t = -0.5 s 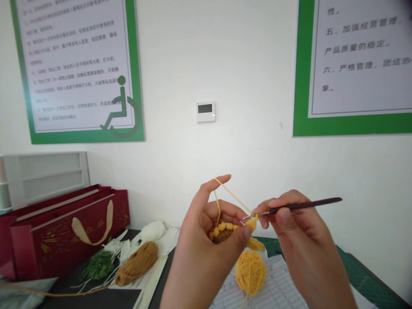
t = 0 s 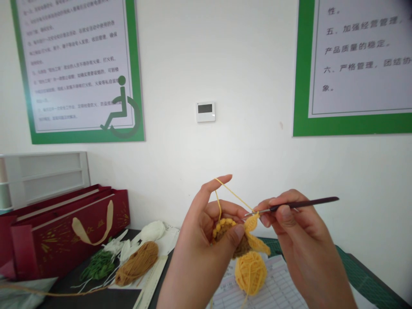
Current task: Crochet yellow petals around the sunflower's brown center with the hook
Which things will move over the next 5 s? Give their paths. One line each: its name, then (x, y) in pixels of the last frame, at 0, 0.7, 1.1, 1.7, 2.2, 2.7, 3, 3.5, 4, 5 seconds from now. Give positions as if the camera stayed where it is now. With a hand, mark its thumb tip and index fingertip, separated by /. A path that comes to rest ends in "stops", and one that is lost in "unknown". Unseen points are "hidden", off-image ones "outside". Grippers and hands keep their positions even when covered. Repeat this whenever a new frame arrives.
dark-handled crochet hook: (292, 205) (292, 206) (297, 204) (306, 204) (304, 204) (298, 205) (297, 205) (329, 216) (303, 270) (333, 241)
left hand: (250, 219)/(228, 178) (258, 219)/(226, 179) (258, 221)/(227, 181) (258, 221)/(229, 182) (258, 223)/(231, 183) (259, 223)/(220, 177) (259, 224)/(219, 176) (256, 223)/(221, 180) (260, 223)/(224, 179) (259, 217)/(220, 172)
right hand: (280, 203)/(272, 209) (280, 203)/(272, 209) (288, 204)/(280, 210) (291, 206)/(283, 209) (292, 206)/(284, 209) (286, 206)/(275, 211) (285, 205)/(275, 210) (292, 217)/(285, 219) (272, 242)/(263, 239) (284, 227)/(280, 222)

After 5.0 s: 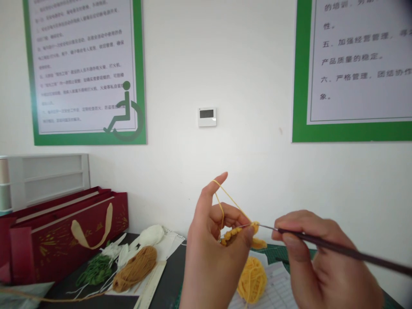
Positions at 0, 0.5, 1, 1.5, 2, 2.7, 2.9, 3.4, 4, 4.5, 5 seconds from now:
dark-handled crochet hook: (332, 246) (278, 215) (290, 214) (334, 236) (318, 252) (318, 249) (314, 246) (313, 245) (310, 225) (335, 252) (320, 262)
crocheted yellow and brown sunflower: (239, 235) (243, 247) (246, 249) (245, 243) (247, 251) (250, 256) (249, 257) (245, 263) (244, 263) (243, 256) (245, 260)
left hand: (260, 222)/(223, 177) (263, 229)/(233, 182) (265, 227)/(229, 179) (263, 227)/(224, 178) (264, 229)/(211, 172) (270, 234)/(227, 178) (271, 234)/(226, 179) (269, 232)/(221, 178) (266, 234)/(224, 183) (261, 231)/(226, 183) (268, 228)/(222, 184)
right hand: (284, 232)/(281, 227) (271, 209)/(270, 232) (278, 212)/(272, 223) (298, 226)/(293, 226) (270, 233)/(280, 232) (267, 232)/(279, 233) (269, 234)/(280, 233) (268, 232)/(275, 233) (295, 228)/(290, 226) (291, 238)/(290, 238) (276, 240)/(284, 247)

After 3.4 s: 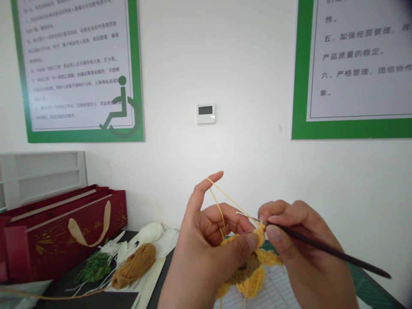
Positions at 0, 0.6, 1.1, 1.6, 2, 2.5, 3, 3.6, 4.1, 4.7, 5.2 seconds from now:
dark-handled crochet hook: (312, 243) (310, 223) (336, 250) (320, 261) (310, 265) (291, 209) (274, 214) (328, 256) (336, 225) (292, 216) (299, 212)
crocheted yellow and brown sunflower: (243, 262) (242, 262) (241, 255) (243, 259) (243, 234) (245, 260) (244, 262) (251, 266) (260, 285) (249, 270) (253, 266)
left hand: (268, 230)/(219, 176) (265, 232)/(222, 180) (260, 229)/(224, 181) (267, 226)/(220, 181) (257, 216)/(217, 177) (265, 228)/(228, 181) (267, 223)/(226, 177) (276, 227)/(202, 171) (296, 264)/(232, 175) (281, 239)/(219, 171) (274, 237)/(227, 177)
right hand: (267, 230)/(274, 231) (294, 226)/(289, 224) (291, 237)/(290, 236) (274, 238)/(283, 246) (277, 238)/(275, 239) (281, 201)/(285, 230) (267, 207)/(265, 225) (281, 243)/(285, 240) (321, 227)/(306, 232) (278, 213)/(276, 231) (288, 213)/(279, 218)

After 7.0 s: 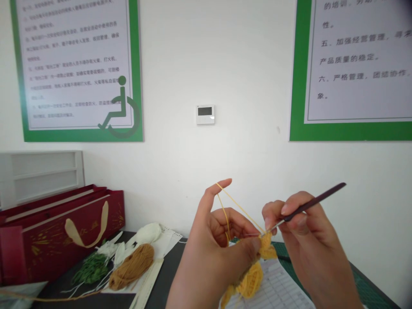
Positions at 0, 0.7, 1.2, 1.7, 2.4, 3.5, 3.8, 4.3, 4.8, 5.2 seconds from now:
dark-handled crochet hook: (303, 208) (332, 274) (272, 241) (325, 221) (327, 266) (273, 234) (298, 221) (307, 209) (340, 235) (288, 274)
crocheted yellow and brown sunflower: (245, 264) (242, 264) (248, 266) (242, 241) (259, 277) (253, 271) (264, 274) (251, 251) (249, 249) (244, 263)
left hand: (270, 237)/(227, 185) (266, 240)/(228, 185) (283, 241)/(233, 186) (259, 228)/(221, 175) (288, 265)/(256, 196) (282, 241)/(242, 188) (284, 249)/(253, 190) (272, 241)/(239, 190) (269, 244)/(242, 193) (284, 245)/(243, 188)
right hand: (298, 214)/(285, 217) (284, 254)/(277, 256) (270, 240)/(272, 246) (287, 220)/(281, 224) (292, 251)/(300, 255) (267, 241)/(266, 238) (287, 224)/(280, 227) (298, 214)/(288, 217) (300, 238)/(293, 239) (274, 248)/(270, 258)

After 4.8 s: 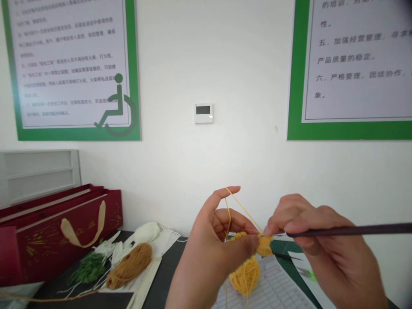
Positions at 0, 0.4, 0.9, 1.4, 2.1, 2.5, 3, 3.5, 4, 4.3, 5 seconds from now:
dark-handled crochet hook: (335, 231) (284, 269) (292, 258) (287, 206) (318, 259) (318, 251) (294, 219) (307, 207) (323, 212) (332, 225) (312, 268)
crocheted yellow and brown sunflower: (246, 246) (241, 260) (245, 229) (242, 238) (243, 247) (244, 249) (247, 264) (245, 246) (245, 249) (245, 247) (251, 241)
left hand: (266, 240)/(240, 191) (280, 241)/(240, 186) (262, 215)/(219, 177) (265, 226)/(230, 179) (261, 223)/(223, 180) (268, 226)/(213, 172) (277, 236)/(218, 176) (265, 233)/(229, 182) (268, 239)/(234, 185) (264, 239)/(232, 185) (282, 233)/(224, 178)
right hand: (296, 234)/(289, 235) (270, 244)/(266, 254) (270, 235)/(268, 241) (279, 203)/(281, 224) (277, 238)/(274, 232) (270, 231)/(273, 229) (281, 222)/(273, 226) (293, 215)/(283, 217) (307, 227)/(296, 225) (302, 232)/(292, 230) (284, 244)/(287, 247)

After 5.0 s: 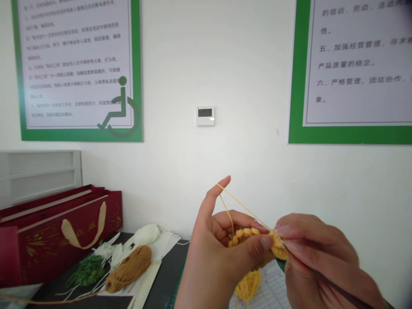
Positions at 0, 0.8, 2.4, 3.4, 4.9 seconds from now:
dark-handled crochet hook: (315, 273) (319, 261) (309, 207) hidden (298, 215)
crocheted yellow and brown sunflower: (254, 245) (271, 264) (240, 232) (257, 260) (242, 247)
left hand: (286, 237)/(226, 180) (272, 232)/(247, 188) (265, 219)/(229, 174) (284, 229)/(233, 183) (276, 231)/(232, 180)
right hand: (287, 248)/(291, 251) (277, 235)/(281, 235) (295, 204)/(286, 218) unknown

